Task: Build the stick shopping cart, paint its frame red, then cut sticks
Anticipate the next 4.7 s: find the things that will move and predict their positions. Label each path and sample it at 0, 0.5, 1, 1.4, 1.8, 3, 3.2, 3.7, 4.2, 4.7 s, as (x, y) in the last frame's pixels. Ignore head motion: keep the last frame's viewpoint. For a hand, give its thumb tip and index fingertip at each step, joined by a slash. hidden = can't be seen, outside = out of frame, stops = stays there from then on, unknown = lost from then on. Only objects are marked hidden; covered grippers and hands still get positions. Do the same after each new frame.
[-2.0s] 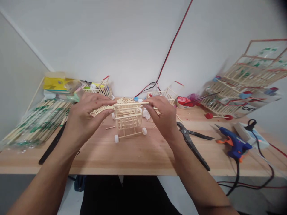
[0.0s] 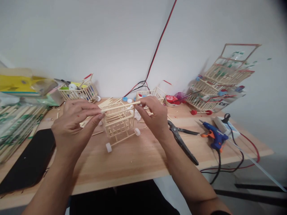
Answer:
wooden stick shopping cart with white wheels: (119, 124) (119, 123) (119, 123) (120, 126) (122, 127) (126, 128) stops
left hand: (102, 114)/(103, 114) (98, 113)/(104, 108) (102, 125)/(101, 121) (109, 127)/(109, 127) (114, 130)/(112, 125) (119, 118)/(120, 119) (118, 118)/(120, 120) (120, 118)/(122, 120) (125, 118)/(127, 121) (127, 119)/(130, 123)
right hand: (137, 105)/(135, 107) (136, 105)/(135, 108) (136, 105)/(136, 108) (139, 104)/(139, 108) (142, 103)/(142, 108) (142, 103)/(143, 109) (142, 103)/(142, 108) stops

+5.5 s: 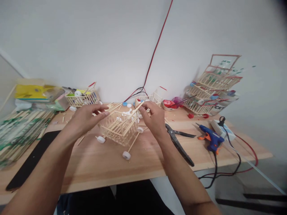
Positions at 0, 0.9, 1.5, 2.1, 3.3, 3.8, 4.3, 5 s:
wooden stick shopping cart with white wheels: (121, 130) (117, 135) (123, 141) (124, 146) (125, 145) (124, 145) (123, 144) (119, 141)
left hand: (109, 112)/(109, 110) (103, 129)/(105, 123) (103, 145)/(104, 136) (108, 119)/(108, 114) (133, 111)/(130, 109) (132, 113)/(129, 109) (130, 113)/(128, 110) (128, 110)/(125, 108)
right hand: (140, 107)/(140, 111) (134, 108)/(133, 112) (128, 108)/(129, 114) (127, 112)/(128, 117) (129, 113)/(133, 118) (127, 111)/(131, 115) (153, 127)/(148, 127) (136, 136)/(138, 131)

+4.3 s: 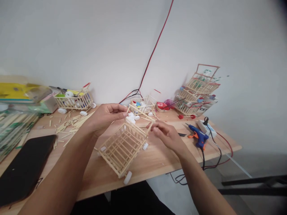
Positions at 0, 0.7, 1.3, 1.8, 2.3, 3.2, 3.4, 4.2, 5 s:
wooden stick shopping cart with white wheels: (124, 146) (120, 143) (123, 137) (124, 134) (126, 132) (129, 132) stops
left hand: (131, 115)/(128, 112) (128, 112)/(124, 110) (121, 110)/(117, 108) (116, 110)/(111, 107) (118, 110)/(112, 107) (120, 110)/(114, 108) (120, 110)/(115, 108) stops
right hand: (152, 128)/(147, 129) (136, 137)/(137, 133) (136, 124)/(139, 128) (132, 118)/(135, 123) (138, 109)/(139, 110) (139, 106)/(141, 110) stops

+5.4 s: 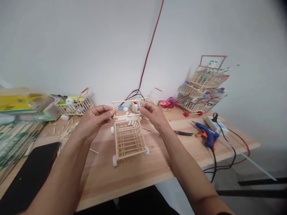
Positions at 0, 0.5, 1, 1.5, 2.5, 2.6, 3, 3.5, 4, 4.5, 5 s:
left hand: (118, 113)/(114, 111) (118, 113)/(113, 111) (118, 113)/(113, 112) (118, 112)/(114, 112) (118, 112)/(114, 111) (118, 112)/(114, 111) (118, 112)/(114, 113) (116, 113)/(113, 114) (115, 115)/(111, 114) (113, 115)/(109, 113) (112, 113)/(109, 113)
right hand: (138, 108)/(139, 111) (137, 107)/(139, 111) (138, 107)/(139, 110) (138, 107)/(139, 110) (138, 107)/(139, 110) (138, 107)/(139, 109) (137, 107)/(139, 109) (137, 107)/(138, 110) (135, 107)/(137, 109) (134, 107)/(135, 109) (142, 100)/(134, 103)

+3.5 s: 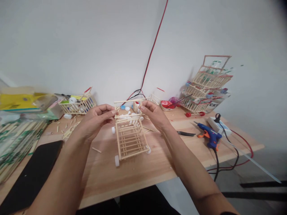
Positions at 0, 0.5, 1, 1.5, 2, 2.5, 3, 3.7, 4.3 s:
right hand: (140, 107)/(141, 109) (138, 107)/(139, 109) (137, 107)/(138, 109) (145, 100)/(137, 103) (158, 95)/(148, 98) (140, 103)/(135, 105) (137, 105)/(135, 108) stops

